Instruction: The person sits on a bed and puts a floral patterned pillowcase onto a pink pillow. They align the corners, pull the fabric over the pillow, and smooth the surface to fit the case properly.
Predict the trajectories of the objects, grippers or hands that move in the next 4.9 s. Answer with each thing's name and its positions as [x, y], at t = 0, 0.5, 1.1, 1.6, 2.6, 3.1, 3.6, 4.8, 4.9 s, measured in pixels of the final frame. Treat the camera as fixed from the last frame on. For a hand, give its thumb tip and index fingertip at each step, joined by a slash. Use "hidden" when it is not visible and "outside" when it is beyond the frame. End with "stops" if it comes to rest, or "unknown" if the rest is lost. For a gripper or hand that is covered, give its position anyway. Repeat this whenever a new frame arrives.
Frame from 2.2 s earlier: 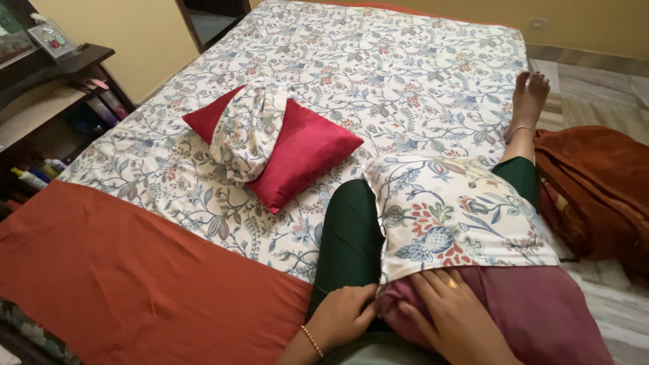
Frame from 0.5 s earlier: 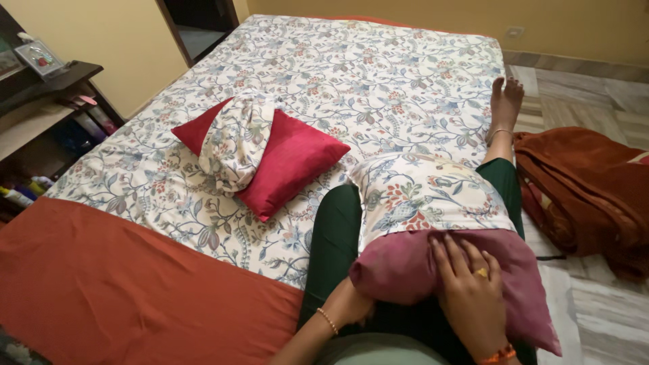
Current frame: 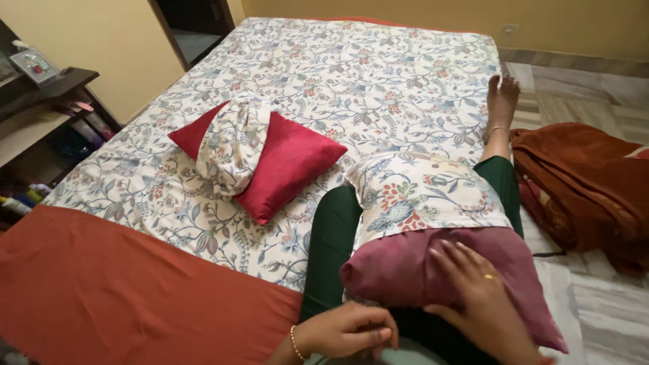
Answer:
mauve pink pillow: [431, 262] [413, 249] [421, 220] [414, 214] [429, 232] [420, 236] [408, 250] [410, 246] [406, 242]
floral pillowcase: [426, 195] [419, 187] [417, 168] [409, 163] [414, 175] [417, 180] [415, 189] [425, 193] [424, 190]
left hand: [386, 331]/[390, 342] [471, 338]/[490, 305] [417, 223]/[443, 187] [398, 204]/[414, 172] [413, 226]/[437, 196] [437, 249]/[465, 232] [461, 272]/[480, 264] [482, 280]/[486, 280] [478, 280]/[485, 280]
right hand: [436, 302]/[439, 249] [501, 278]/[497, 260] [482, 232]/[476, 224] [471, 236]/[477, 230] [475, 288]/[471, 264] [483, 295]/[477, 272] [497, 297]/[498, 290] [493, 296]/[496, 290] [492, 292]/[498, 285]

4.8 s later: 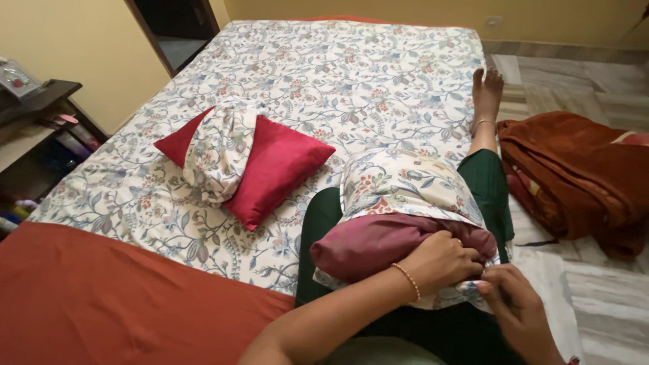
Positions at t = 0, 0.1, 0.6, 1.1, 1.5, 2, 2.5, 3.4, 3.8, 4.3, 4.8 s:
mauve pink pillow: [396, 241] [392, 237] [380, 237] [400, 255] [427, 230] [441, 234] [453, 227] [420, 228] [421, 231] [418, 234] [411, 226]
floral pillowcase: [408, 188] [407, 185] [407, 189] [406, 189] [409, 182] [410, 180] [413, 176] [417, 178] [415, 182] [411, 184] [406, 177]
left hand: [468, 271]/[472, 271] [464, 272]/[470, 271] [436, 300]/[445, 282] [369, 282]/[378, 258] [432, 246]/[438, 239] [433, 229]/[436, 226] [438, 233]/[440, 227] [389, 275]/[390, 244] [384, 267]/[375, 264] [383, 274]/[360, 265] [371, 270]/[354, 263]
right hand: [478, 287]/[482, 281] [477, 283]/[483, 276] [460, 263]/[469, 264] [435, 299]/[451, 295] [434, 301]/[455, 291] [429, 302]/[438, 273] [407, 278]/[410, 272] [412, 283]/[418, 275] [416, 272]/[421, 262] [452, 264]/[470, 267] [513, 243]/[519, 242]

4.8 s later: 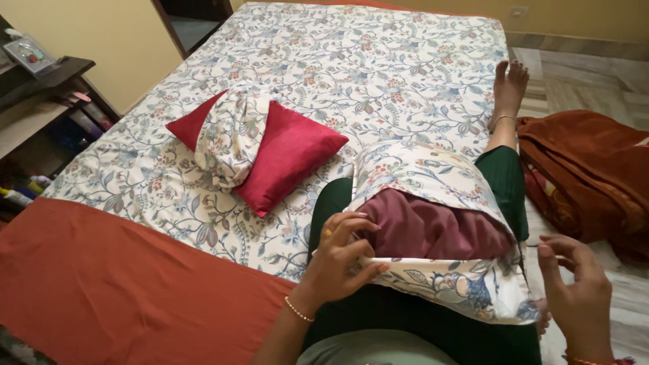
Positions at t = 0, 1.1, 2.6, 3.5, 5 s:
mauve pink pillow: [431, 228] [280, 231] [286, 213] [290, 240] [265, 238]
floral pillowcase: [428, 177] [406, 241] [417, 253] [410, 254] [403, 266]
left hand: [387, 271]/[369, 262] [354, 245]/[357, 215] [307, 232]/[299, 242] [302, 230]/[284, 201] [395, 255]/[383, 272]
right hand: [533, 250]/[539, 249] [404, 302]/[396, 286] [639, 299]/[632, 289] [484, 266]/[487, 266] [470, 257]/[476, 254]

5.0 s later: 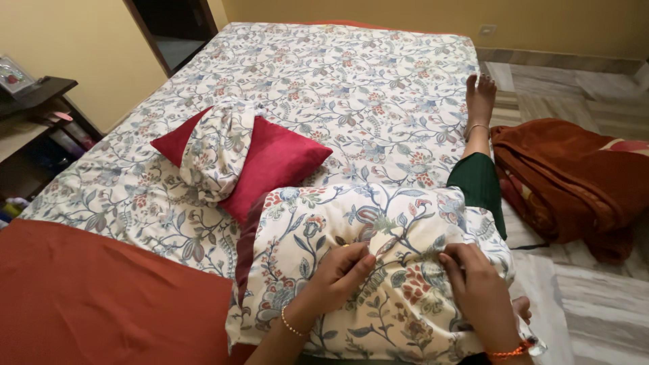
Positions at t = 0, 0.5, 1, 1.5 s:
left hand: [371, 258]/[361, 275] [400, 258]/[380, 263] [432, 203]/[421, 199] [437, 207]/[434, 200]
right hand: [443, 257]/[449, 254] [409, 254]/[416, 253] [401, 254]/[409, 256] [409, 265]/[416, 263]

